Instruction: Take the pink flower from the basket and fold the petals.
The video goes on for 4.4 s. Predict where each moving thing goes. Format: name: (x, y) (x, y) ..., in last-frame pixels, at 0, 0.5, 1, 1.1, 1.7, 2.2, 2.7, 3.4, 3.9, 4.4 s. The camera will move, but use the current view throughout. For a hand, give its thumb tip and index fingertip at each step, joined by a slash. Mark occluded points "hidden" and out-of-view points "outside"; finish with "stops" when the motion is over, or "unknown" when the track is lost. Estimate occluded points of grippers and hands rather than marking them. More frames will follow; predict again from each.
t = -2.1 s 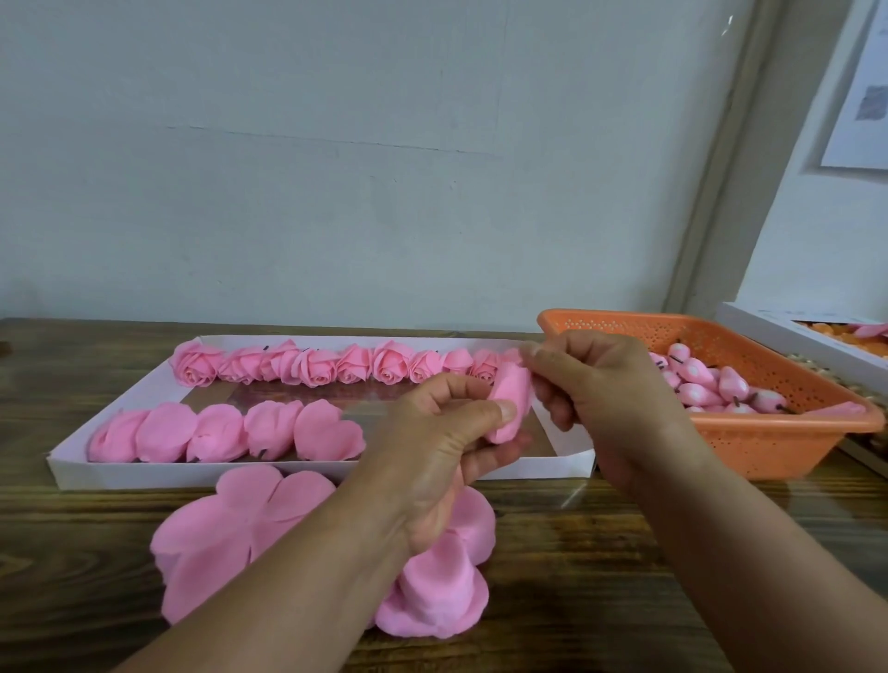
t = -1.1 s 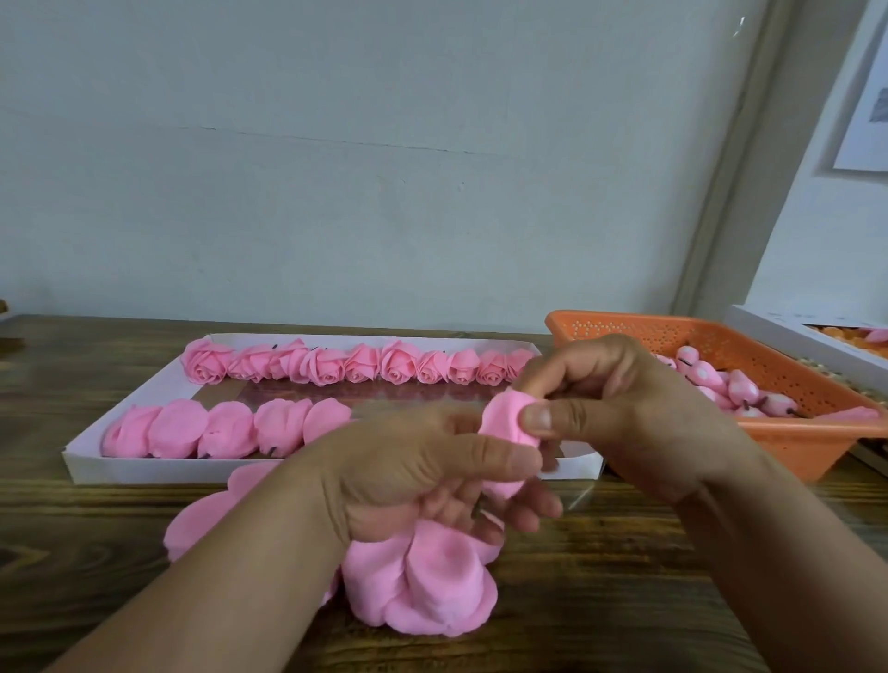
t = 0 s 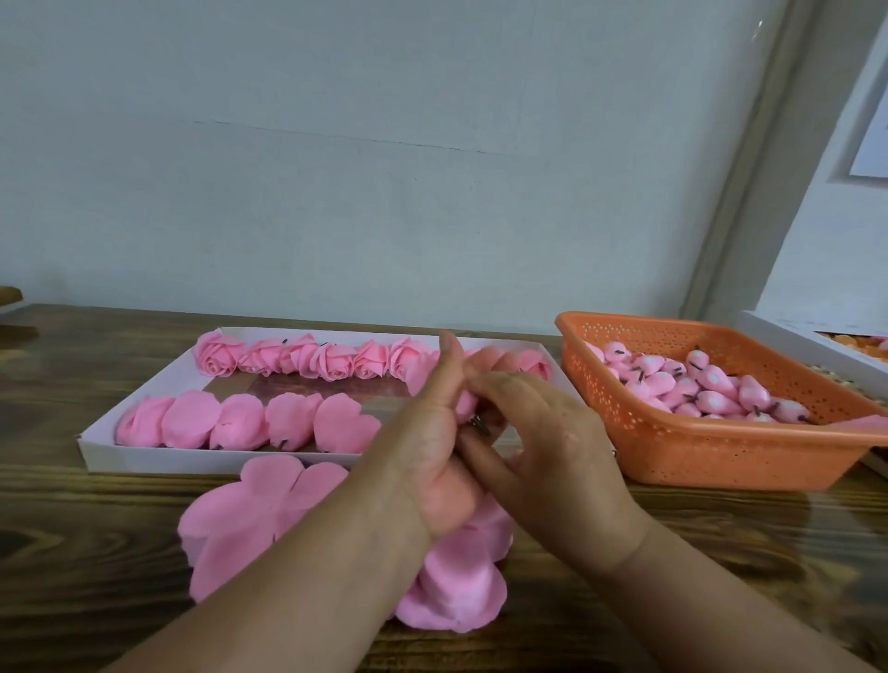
pink foam rosebud: (458, 393) (455, 385) (462, 396) (450, 373) (389, 337) (393, 329) (380, 325) (380, 324) (398, 328) (471, 370)
pink five-petal foam sheet: (486, 516) (486, 516) (486, 516) (486, 516) (486, 516) (486, 516) (425, 509) (426, 506) (459, 498) (462, 502)
right hand: (466, 418)/(467, 396) (460, 419)/(457, 406) (447, 414)/(458, 425) (448, 401)/(459, 416) (473, 433)/(476, 438) (456, 476)/(473, 485) (438, 466)/(455, 489) (447, 465)/(453, 475) (482, 446)/(455, 451) (490, 382)/(485, 352)

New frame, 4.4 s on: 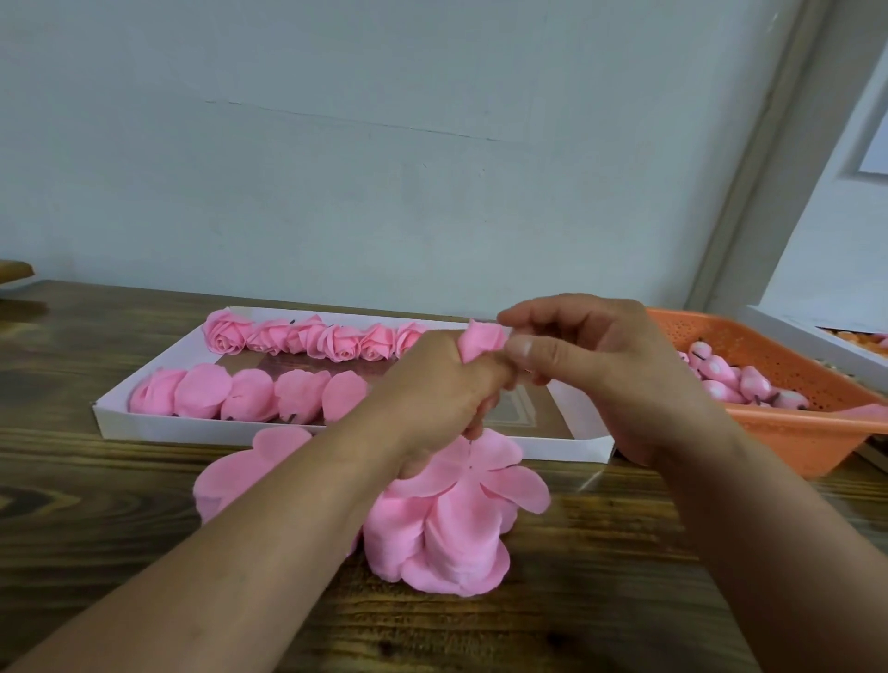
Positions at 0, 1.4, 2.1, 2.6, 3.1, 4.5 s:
pink foam rosebud: (481, 343) (525, 384) (529, 366) (548, 380) (546, 381) (543, 356)
pink five-petal foam sheet: (469, 470) (469, 470) (469, 470) (471, 470) (468, 456) (510, 386)
left hand: (516, 354)/(523, 397) (575, 400)/(550, 321) (544, 393)/(524, 347) (454, 453)/(445, 437) (448, 415)/(445, 429) (509, 364)/(519, 364)
right hand: (501, 352)/(495, 325) (510, 405)/(502, 383) (531, 350)/(536, 358) (558, 356)/(560, 365) (557, 358)/(556, 366) (557, 334)/(563, 344)

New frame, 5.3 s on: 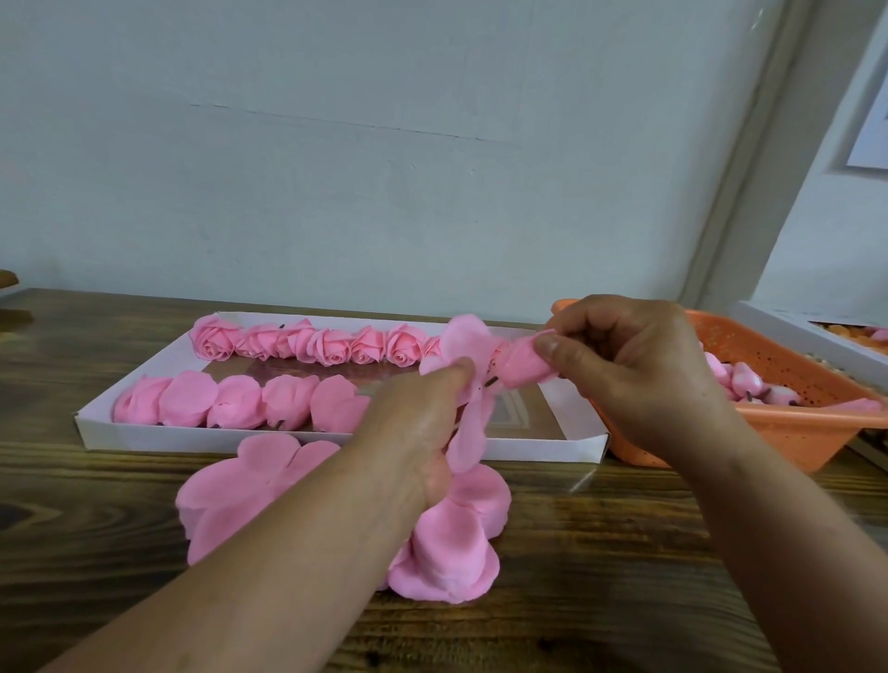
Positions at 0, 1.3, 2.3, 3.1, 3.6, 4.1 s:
pink foam rosebud: (524, 361) (503, 397) (485, 389) (501, 395) (512, 396) (510, 388)
pink five-petal foam sheet: (472, 386) (508, 425) (481, 403) (493, 413) (500, 426) (495, 415)
left hand: (476, 364)/(473, 371) (499, 370)/(516, 385) (491, 363)/(513, 371) (486, 406)/(503, 391) (511, 409)/(520, 385) (509, 393)/(505, 372)
right hand: (535, 340)/(537, 350) (503, 377)/(501, 383) (501, 389)/(512, 406) (507, 376)/(511, 385) (514, 389)/(521, 381) (513, 378)/(526, 373)

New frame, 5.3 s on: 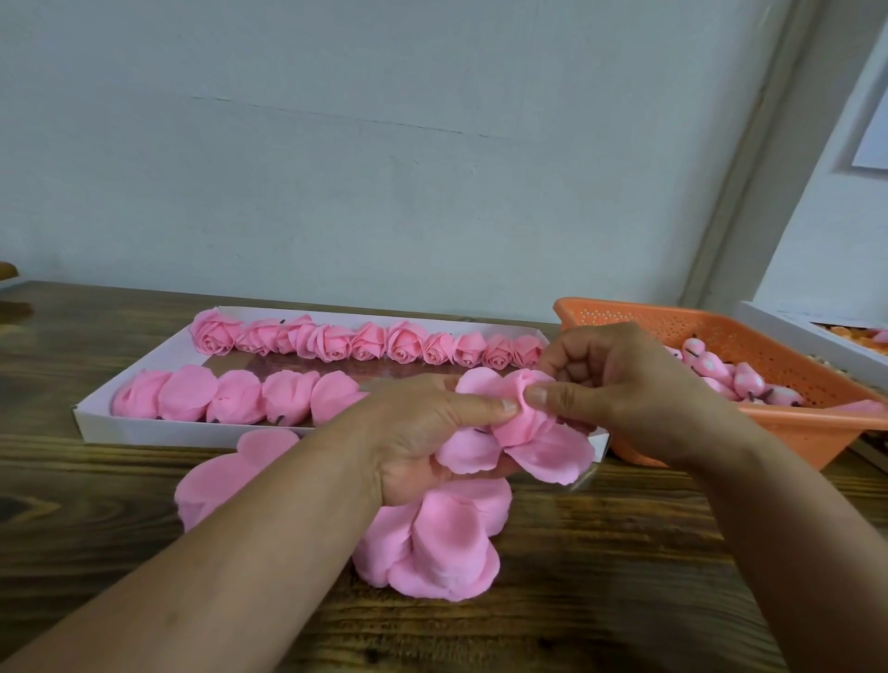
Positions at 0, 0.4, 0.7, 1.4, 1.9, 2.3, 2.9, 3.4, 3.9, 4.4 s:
pink foam rosebud: (523, 408) (513, 391) (516, 389) (517, 381) (515, 414) (521, 401) (531, 401) (524, 402) (521, 401) (536, 376)
pink five-petal foam sheet: (508, 434) (499, 420) (500, 420) (507, 407) (511, 435) (519, 430) (525, 434) (520, 434) (519, 434) (530, 401)
left hand: (523, 421)/(533, 401) (511, 400)/(511, 382) (517, 398)/(517, 389) (505, 384)/(516, 383) (500, 390)/(522, 396) (510, 371)/(541, 400) (524, 392)/(540, 403) (521, 383)/(536, 400) (521, 401)/(528, 408) (539, 387)/(545, 375)
right hand: (518, 396)/(535, 394) (505, 412)/(510, 375) (540, 412)/(513, 376) (525, 373)/(533, 377) (522, 401)/(520, 402) (528, 389)/(517, 365) (534, 378)/(541, 381) (531, 366)/(539, 386) (515, 369)/(528, 389) (555, 359)/(559, 369)

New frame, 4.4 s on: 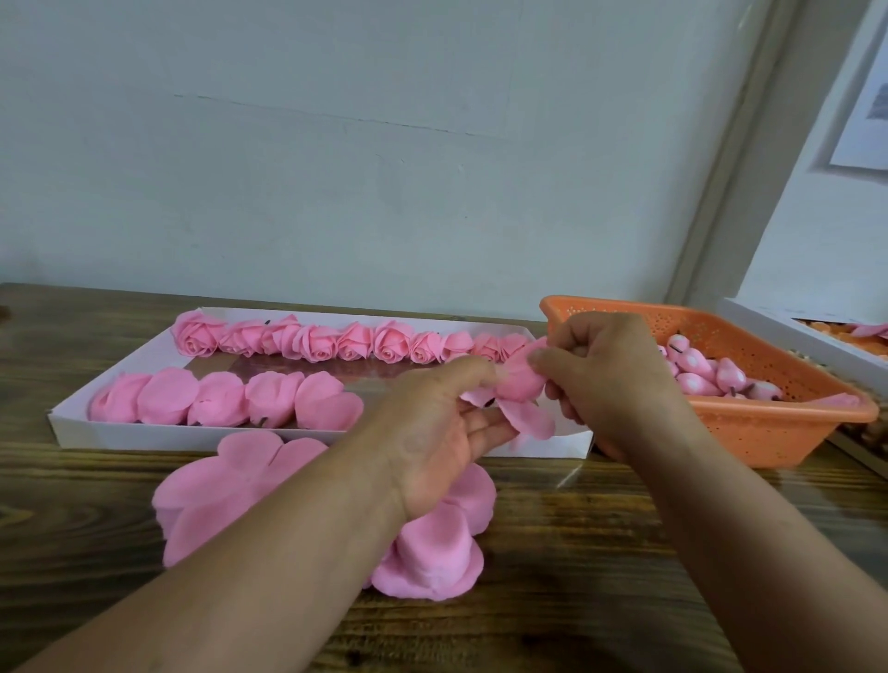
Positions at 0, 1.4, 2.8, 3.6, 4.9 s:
pink foam rosebud: (519, 375) (485, 409) (500, 393) (526, 406) (541, 376)
pink five-petal foam sheet: (513, 400) (493, 425) (506, 425) (529, 442) (534, 415)
left hand: (521, 386)/(528, 373) (464, 313)/(528, 412) (499, 385)/(519, 385) (524, 405)/(532, 419) (528, 396)/(536, 405)
right hand: (538, 358)/(541, 367) (477, 387)/(494, 405) (501, 378)/(511, 385) (511, 383)/(516, 391) (530, 358)/(539, 366)

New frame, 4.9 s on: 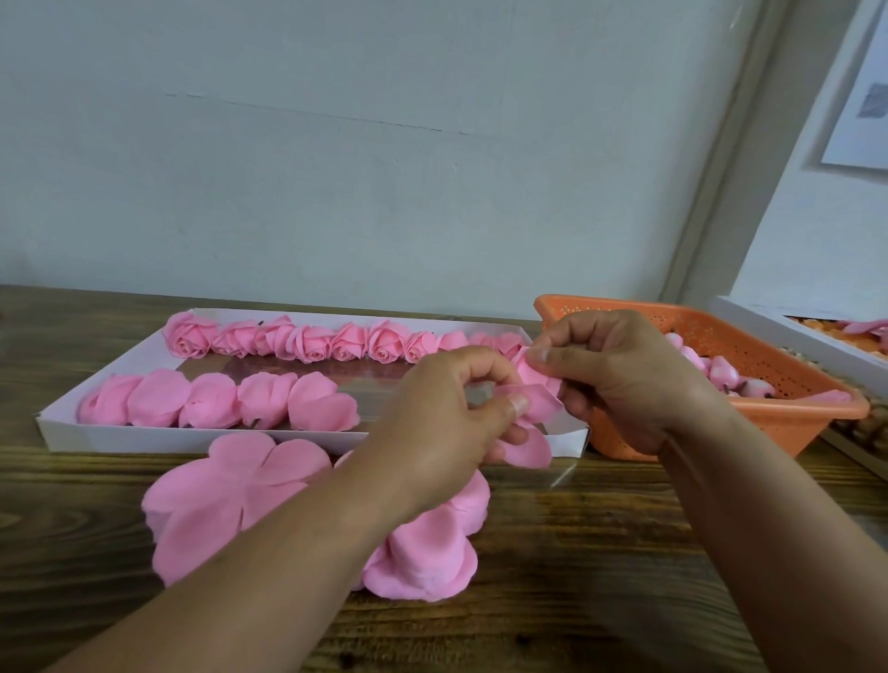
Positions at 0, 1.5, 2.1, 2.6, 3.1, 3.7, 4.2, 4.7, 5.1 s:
pink foam rosebud: (534, 375) (524, 400) (512, 408) (502, 410) (523, 384) (508, 392) (503, 392) (503, 395) (503, 401)
pink five-petal foam sheet: (527, 413) (523, 430) (512, 440) (499, 442) (513, 420) (502, 436) stops
left hand: (521, 395)/(529, 404) (512, 392)/(523, 392) (505, 380)/(506, 383) (502, 375)/(496, 377) (508, 385)/(530, 380) (502, 387)/(530, 396) (501, 380)/(527, 407) (504, 378)/(523, 418) (510, 391)/(532, 412)
right hand: (523, 357)/(531, 365) (519, 362)/(525, 374) (508, 374)/(507, 384) (496, 376)/(505, 386) (524, 354)/(529, 372) (516, 369)/(510, 381) (511, 390)/(501, 377) (504, 379)/(511, 384) (504, 368)/(524, 386)

